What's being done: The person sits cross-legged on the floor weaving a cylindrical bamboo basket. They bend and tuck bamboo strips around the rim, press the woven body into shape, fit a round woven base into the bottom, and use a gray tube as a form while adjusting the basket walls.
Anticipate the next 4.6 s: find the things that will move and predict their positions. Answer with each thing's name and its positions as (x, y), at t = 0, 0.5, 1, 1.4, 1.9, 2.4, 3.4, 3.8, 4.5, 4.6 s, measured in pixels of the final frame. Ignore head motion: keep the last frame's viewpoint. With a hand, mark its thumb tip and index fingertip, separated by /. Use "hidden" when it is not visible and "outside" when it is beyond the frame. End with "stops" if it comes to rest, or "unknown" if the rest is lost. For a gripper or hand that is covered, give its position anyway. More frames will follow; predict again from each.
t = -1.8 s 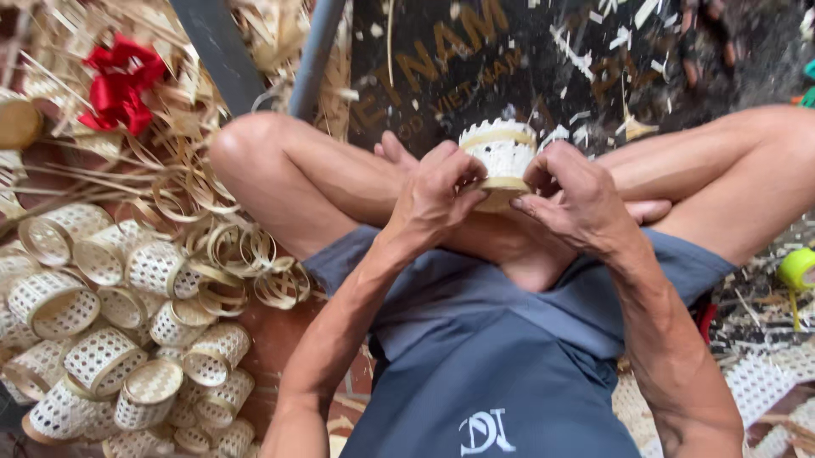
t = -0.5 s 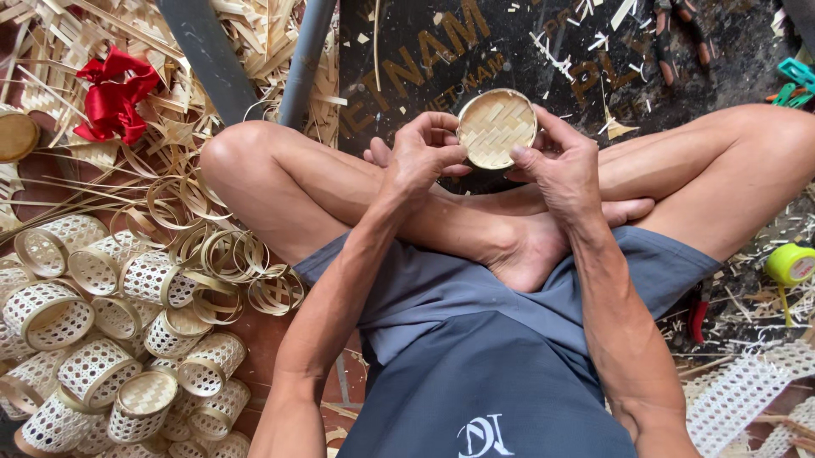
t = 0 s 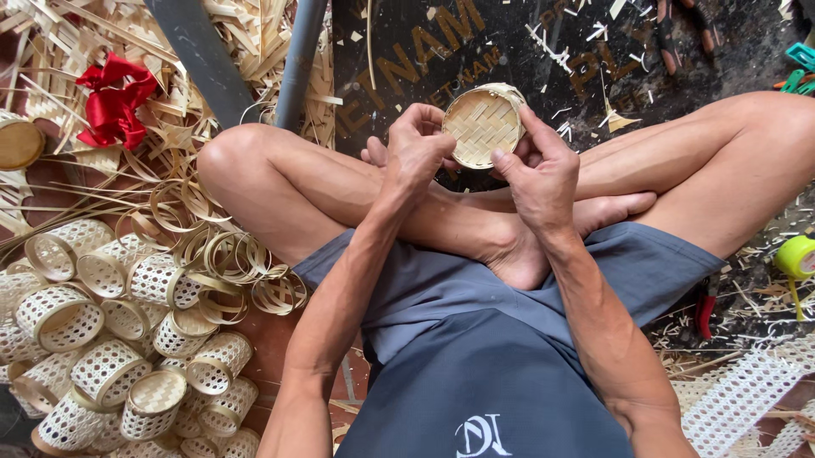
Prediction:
small woven bamboo basket: (485, 125) (488, 121) (489, 117) (491, 113) (490, 115) (490, 97) (501, 116) stops
thin bamboo strip: (369, 42) (369, 42) (369, 42) (369, 42) (369, 42) (369, 42) outside (574, 81) (547, 157) (534, 159)
left hand: (453, 139)/(449, 120) (457, 133)/(456, 119) (452, 128)/(454, 118) (452, 123)/(450, 118) (449, 127)/(449, 116) (460, 114)/(452, 101) outside (464, 142)/(459, 136) (416, 152)/(431, 153) (462, 184)/(466, 178)
right hand: (495, 151)/(520, 103) (504, 150)/(528, 99) (507, 146)/(528, 92) (509, 141)/(530, 86) (499, 146)/(529, 96) (509, 123)/(523, 82) (562, 57)/(565, 63) (677, 51)/(665, 34) (693, 83)/(667, 91) (611, 136)/(607, 140)

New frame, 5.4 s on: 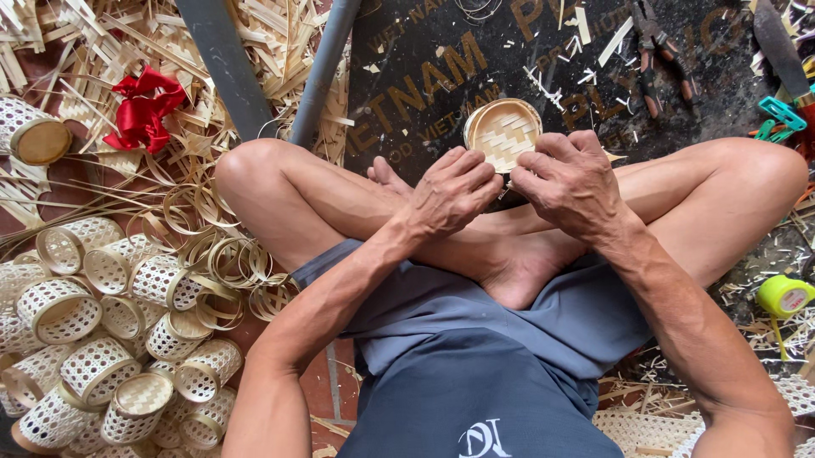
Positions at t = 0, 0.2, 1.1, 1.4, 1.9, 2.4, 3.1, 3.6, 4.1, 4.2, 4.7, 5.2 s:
thin bamboo strip: (507, 176) (511, 174) (503, 166) (496, 158) (494, 156) (492, 149) (497, 164) (495, 168) (497, 160) stops
left hand: (490, 194)/(493, 179) (495, 181)/(500, 167) (491, 166)/(497, 157) (480, 164)/(486, 155) (477, 163)/(486, 150) (475, 168)/(489, 149) (478, 171)/(492, 155) (484, 174)/(486, 165) (480, 162)/(482, 160) (480, 162)/(482, 161) (479, 168)/(484, 163) (471, 167)/(484, 159)
right hand: (524, 181)/(524, 176) (515, 184)/(521, 175) (509, 177)/(513, 165) (501, 139)/(504, 128) (509, 168)/(501, 152) (501, 140)/(502, 137) (514, 171)/(508, 159) (512, 177)/(505, 163) (508, 163)/(517, 166) (507, 162)/(517, 164) (499, 162)/(512, 167) (494, 163)/(505, 157)

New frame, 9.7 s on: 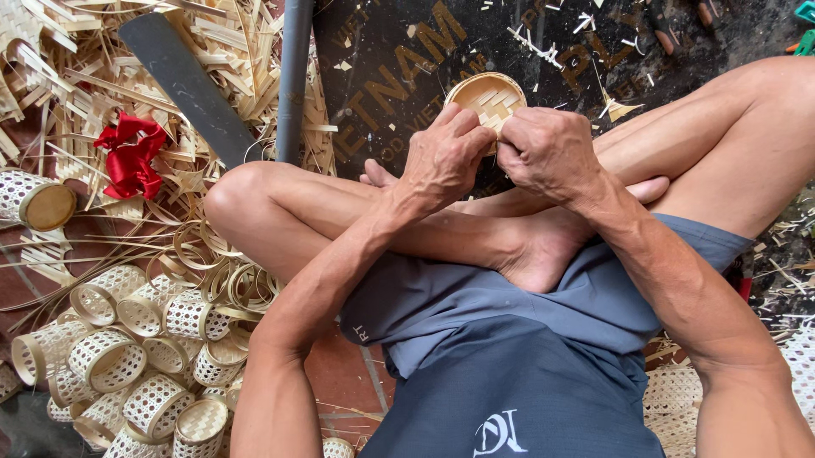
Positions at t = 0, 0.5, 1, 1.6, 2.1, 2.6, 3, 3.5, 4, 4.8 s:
left hand: (486, 147)/(489, 140) (490, 151)/(491, 144) (480, 158)/(493, 153) (486, 162)/(485, 161) (470, 170)/(483, 159) (477, 166)/(492, 154) (470, 158)/(488, 144) (470, 163)/(488, 147) (473, 168)/(486, 151) (489, 144)/(503, 124)
right hand: (501, 140)/(518, 143) (508, 151)/(516, 151) (521, 156)/(520, 155) (503, 162)/(511, 153) (514, 133)/(522, 125) (504, 139)/(520, 133) (509, 126)/(517, 124) (508, 130)/(517, 124) (513, 136)/(515, 131) (536, 105)/(526, 88)

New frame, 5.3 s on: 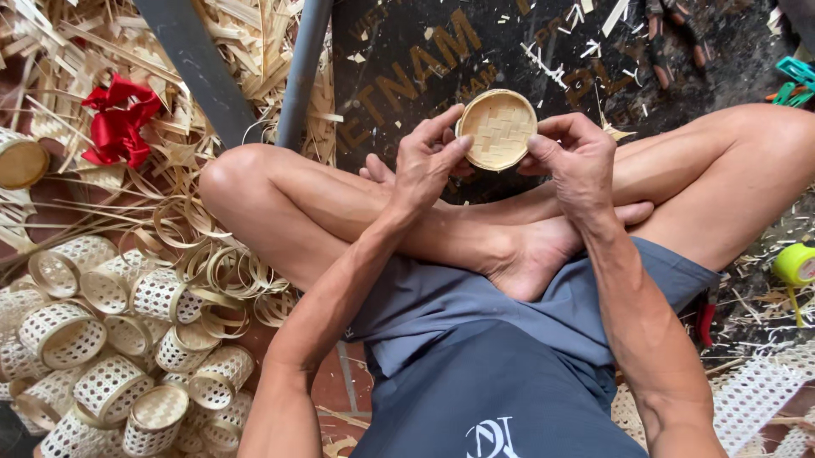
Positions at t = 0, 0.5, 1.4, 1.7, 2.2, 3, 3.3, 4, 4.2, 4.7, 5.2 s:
small woven bamboo basket: (497, 130) (494, 131) (500, 129) (507, 128) (502, 120) (501, 117) (497, 121) (496, 143) (497, 144) (497, 146) (500, 151)
left hand: (469, 135)/(461, 101) (466, 136)/(461, 102) (472, 139)/(466, 104) (459, 119)/(464, 123) (462, 150)/(462, 96) (471, 131)/(466, 105) (484, 159)/(478, 135) (475, 117)/(470, 120) (470, 122)/(467, 124) (470, 127)/(478, 114) (484, 138)/(476, 119)
right hand: (534, 137)/(538, 129) (526, 138)/(530, 128) (490, 171)/(500, 170) (558, 105)/(543, 107) (552, 124)/(542, 111) (528, 121)/(531, 92) (528, 118)/(542, 74) (515, 115)/(509, 85) (515, 119)/(516, 89) (495, 109)/(509, 113) (516, 127)/(523, 105)

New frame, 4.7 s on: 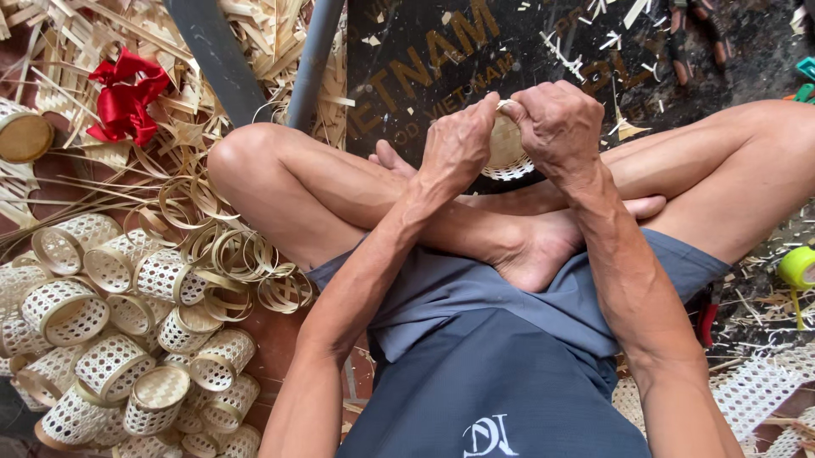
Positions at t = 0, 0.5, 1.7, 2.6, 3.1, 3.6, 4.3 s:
small woven bamboo basket: (508, 140) (511, 144) (512, 140) (519, 148) (523, 146) (520, 150) (525, 152)
gray plastic tube: (315, 59) (315, 59) (315, 59) (315, 59) (315, 59) (315, 59) (334, 35)
left hand: (481, 119)/(490, 106) (495, 131)/(488, 111) (487, 143)/(482, 117) (493, 155)/(489, 127) (510, 111)/(514, 108) (506, 120)/(506, 118) (363, 57)/(314, 3)
right hand: (508, 101)/(522, 106) (530, 120)/(537, 98) (543, 141)/(543, 128) (541, 147)/(545, 125) (535, 126)/(533, 94) (541, 114)/(542, 114) (637, 111)/(632, 106)

